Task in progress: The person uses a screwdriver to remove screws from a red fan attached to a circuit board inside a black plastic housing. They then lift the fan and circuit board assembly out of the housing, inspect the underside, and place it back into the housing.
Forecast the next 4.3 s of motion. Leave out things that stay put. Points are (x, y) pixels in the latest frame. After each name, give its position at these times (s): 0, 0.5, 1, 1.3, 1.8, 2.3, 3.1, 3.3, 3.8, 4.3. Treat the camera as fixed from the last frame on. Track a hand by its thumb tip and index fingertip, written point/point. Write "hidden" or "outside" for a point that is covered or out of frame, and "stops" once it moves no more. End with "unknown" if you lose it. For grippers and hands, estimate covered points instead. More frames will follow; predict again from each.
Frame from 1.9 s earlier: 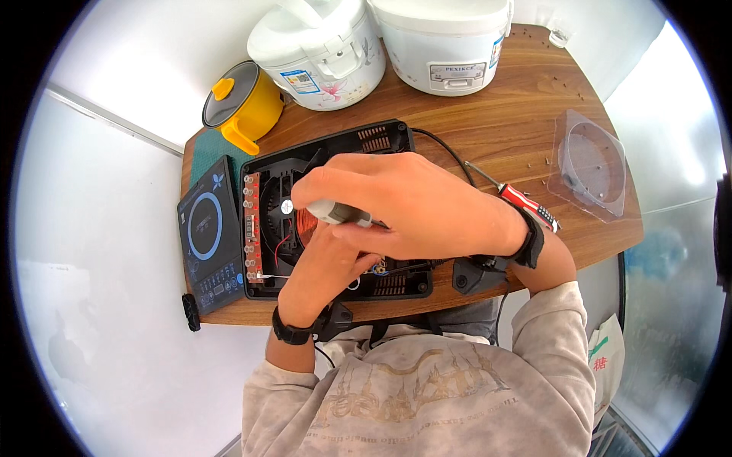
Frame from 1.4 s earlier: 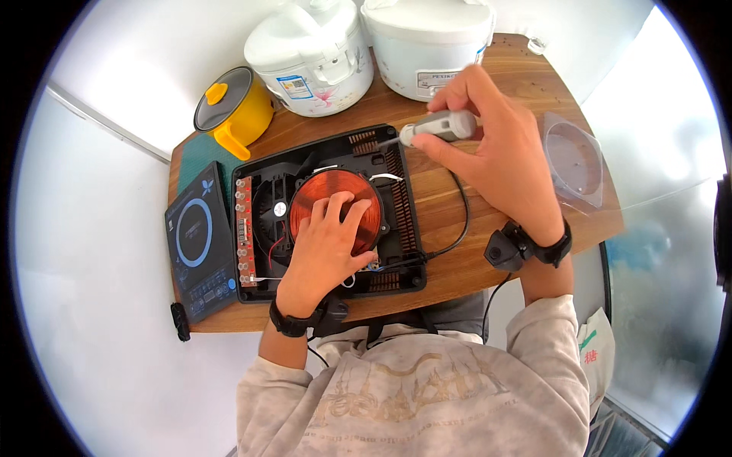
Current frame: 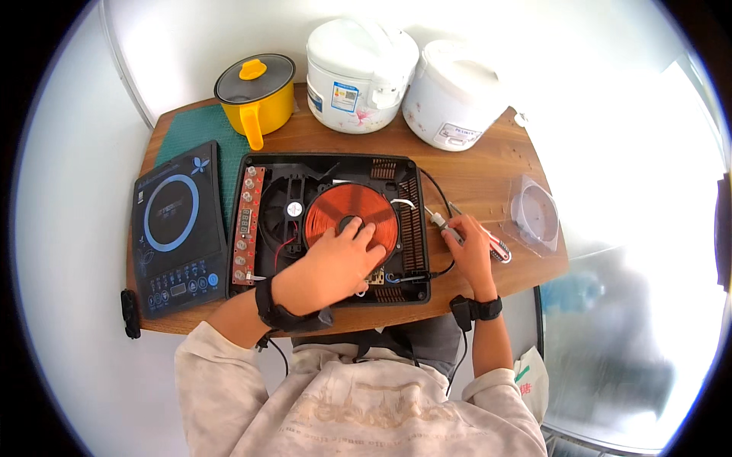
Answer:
grey screwdriver: (446, 227) (424, 222) stops
stars-and-stripes screwdriver: (492, 242) (484, 235) (485, 234) (504, 243) (460, 238) (450, 235) (454, 235) (451, 236) (434, 227) (427, 224)
right hand: (444, 233)/(452, 226) (485, 245)/(494, 234) (492, 255)/(500, 233) (510, 256)/(525, 241) (472, 237)/(493, 225) (461, 233)/(482, 219) (464, 231)/(484, 217) (461, 233)/(482, 218) (444, 241)/(463, 198) (444, 233)/(461, 197)

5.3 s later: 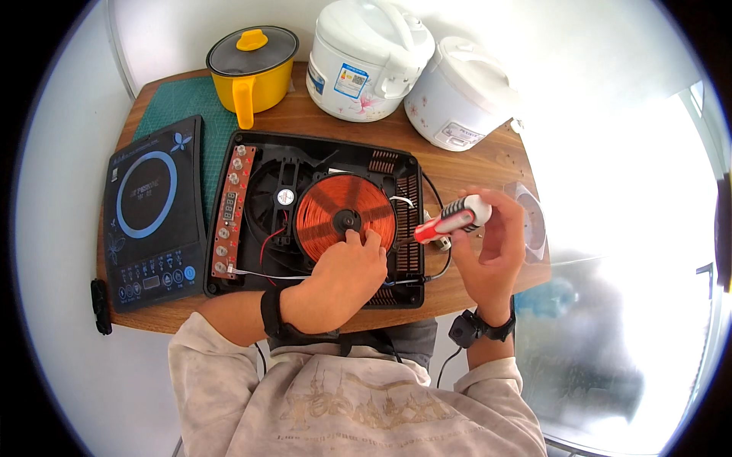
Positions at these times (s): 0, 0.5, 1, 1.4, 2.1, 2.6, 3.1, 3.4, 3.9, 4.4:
left hand: (361, 280)/(364, 255) (360, 279)/(364, 256) (365, 270)/(370, 255) (365, 268)/(379, 229) (358, 271)/(375, 234) (361, 260)/(368, 227) (358, 258)/(361, 224) (356, 255)/(361, 221) (359, 255)/(358, 229) (358, 255)/(356, 227)
right hand: (450, 232)/(473, 198) (452, 234)/(475, 197) (446, 235)/(465, 193) (435, 236)/(458, 190) (437, 233)/(462, 192) (423, 228)/(441, 180) (423, 233)/(438, 187) (433, 230)/(454, 196) (428, 233)/(444, 195) (429, 231)/(447, 199)

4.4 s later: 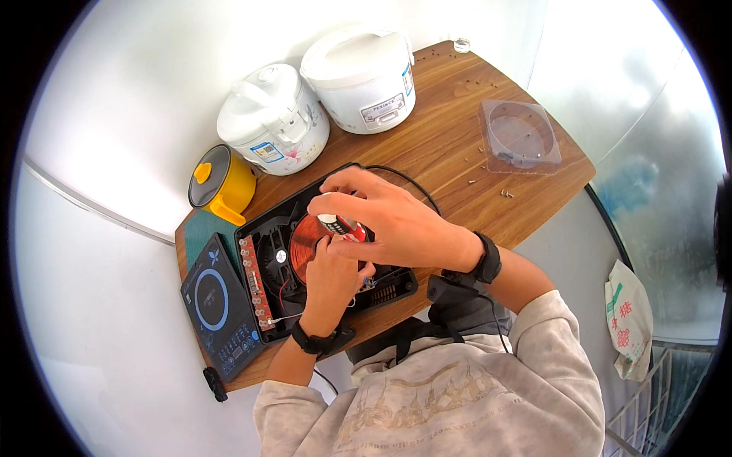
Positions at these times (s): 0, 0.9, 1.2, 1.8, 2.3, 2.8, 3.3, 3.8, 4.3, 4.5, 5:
stars-and-stripes screwdriver: (345, 228) (344, 225) (347, 224) (345, 218) (349, 220) (351, 225) (347, 222) (350, 213) (361, 219) (362, 212) (403, 203)
left hand: (367, 265)/(350, 245) (366, 266)/(353, 238) (364, 266)/(352, 240) (366, 264)/(353, 243) (366, 264)/(352, 245) (366, 264)/(351, 248) (361, 263)/(348, 244) (364, 261)/(351, 238) (362, 257)/(351, 239) (362, 254)/(352, 238) (354, 255)/(346, 247)
right hand: (344, 235)/(319, 210) (345, 233)/(323, 211) (344, 237)/(322, 208) (345, 232)/(323, 210) (346, 247)/(326, 214) (345, 243)/(325, 216) (351, 239)/(323, 210) (351, 230)/(330, 200) (365, 233)/(336, 203) (370, 223)/(343, 190) (415, 208)/(424, 164)

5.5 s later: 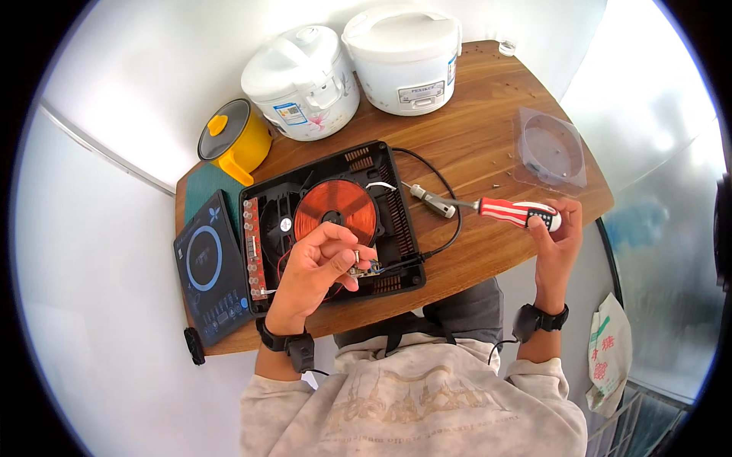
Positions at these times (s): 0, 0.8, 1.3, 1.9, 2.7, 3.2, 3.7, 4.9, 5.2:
stars-and-stripes screwdriver: (506, 211) (494, 200) (489, 199) stops
small metal screw: (357, 256) (353, 270) (375, 261) hidden hidden hidden hidden hidden hidden
left hand: (352, 249)/(352, 240) (346, 258)/(337, 251) (375, 263)/(377, 251) (370, 258)/(366, 249) (304, 269)/(310, 234) (303, 257)/(304, 229) (309, 248)/(301, 227) (303, 225)/(292, 203) (320, 214)/(295, 182)
right hand: (529, 217)/(551, 205) (500, 216)/(512, 206) (473, 232)/(478, 213) (426, 234)/(434, 231) (465, 167)/(474, 167) (386, 238)/(368, 215) (380, 246)/(361, 233) (380, 240)/(374, 233) (380, 239)/(374, 221)

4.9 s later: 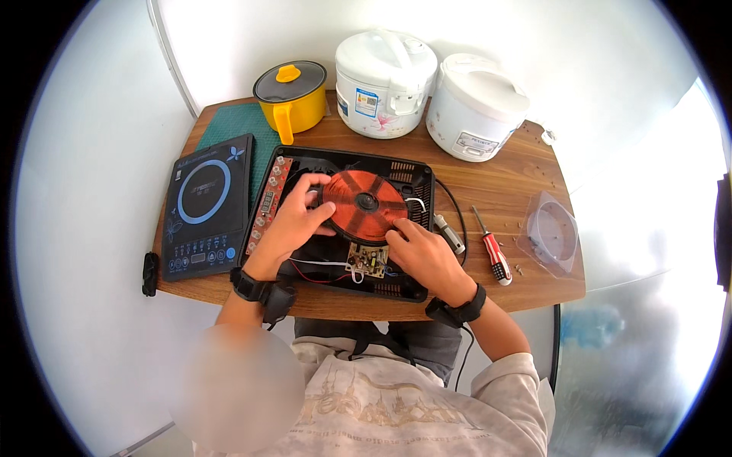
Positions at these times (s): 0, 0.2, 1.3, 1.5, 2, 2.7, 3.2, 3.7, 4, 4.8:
round copper induction coil: (365, 205) (378, 201) (418, 224) (417, 222) (416, 223) (416, 223) stops
left hand: (335, 204)/(329, 180) (367, 202)/(353, 163) (345, 214)/(349, 197) (338, 222)/(354, 197) (349, 223)/(361, 205) (354, 224)/(361, 210) (352, 223)/(349, 216) (351, 226)/(350, 218) (352, 225)/(350, 216) (363, 268)/(363, 255)
right hand: (396, 249)/(396, 240) (402, 247)/(405, 229) (421, 239)/(443, 201) (424, 241)/(444, 202) (424, 247)/(442, 206) (427, 251)/(445, 209) (427, 253)/(444, 212) (428, 254)/(444, 211) (428, 251)/(445, 210) (436, 250)/(452, 212)

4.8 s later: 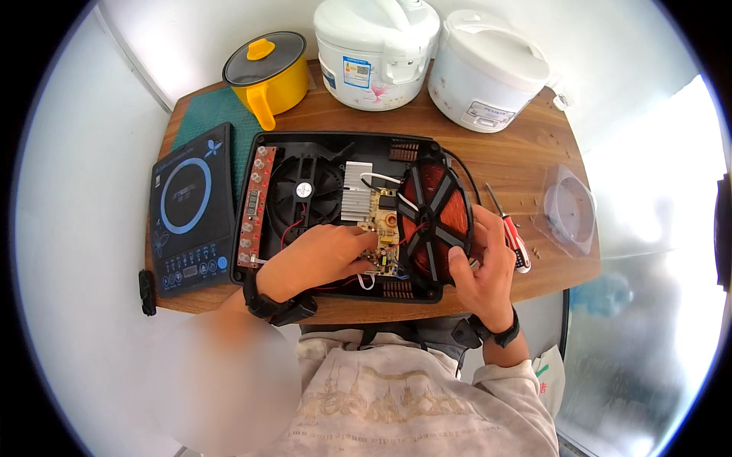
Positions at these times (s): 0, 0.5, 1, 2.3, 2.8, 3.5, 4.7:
left hand: (368, 265)/(366, 250) (371, 262)/(362, 251) (369, 264)/(358, 259) (358, 283)/(361, 267) (356, 278)/(362, 254) (352, 277)/(355, 255) (360, 261)/(352, 248)
right hand: (450, 248)/(468, 203) (458, 249)/(477, 207) (457, 256)/(476, 214) (433, 271)/(463, 231) (424, 277)/(441, 241) (422, 280)/(436, 257) (424, 282)/(436, 262)

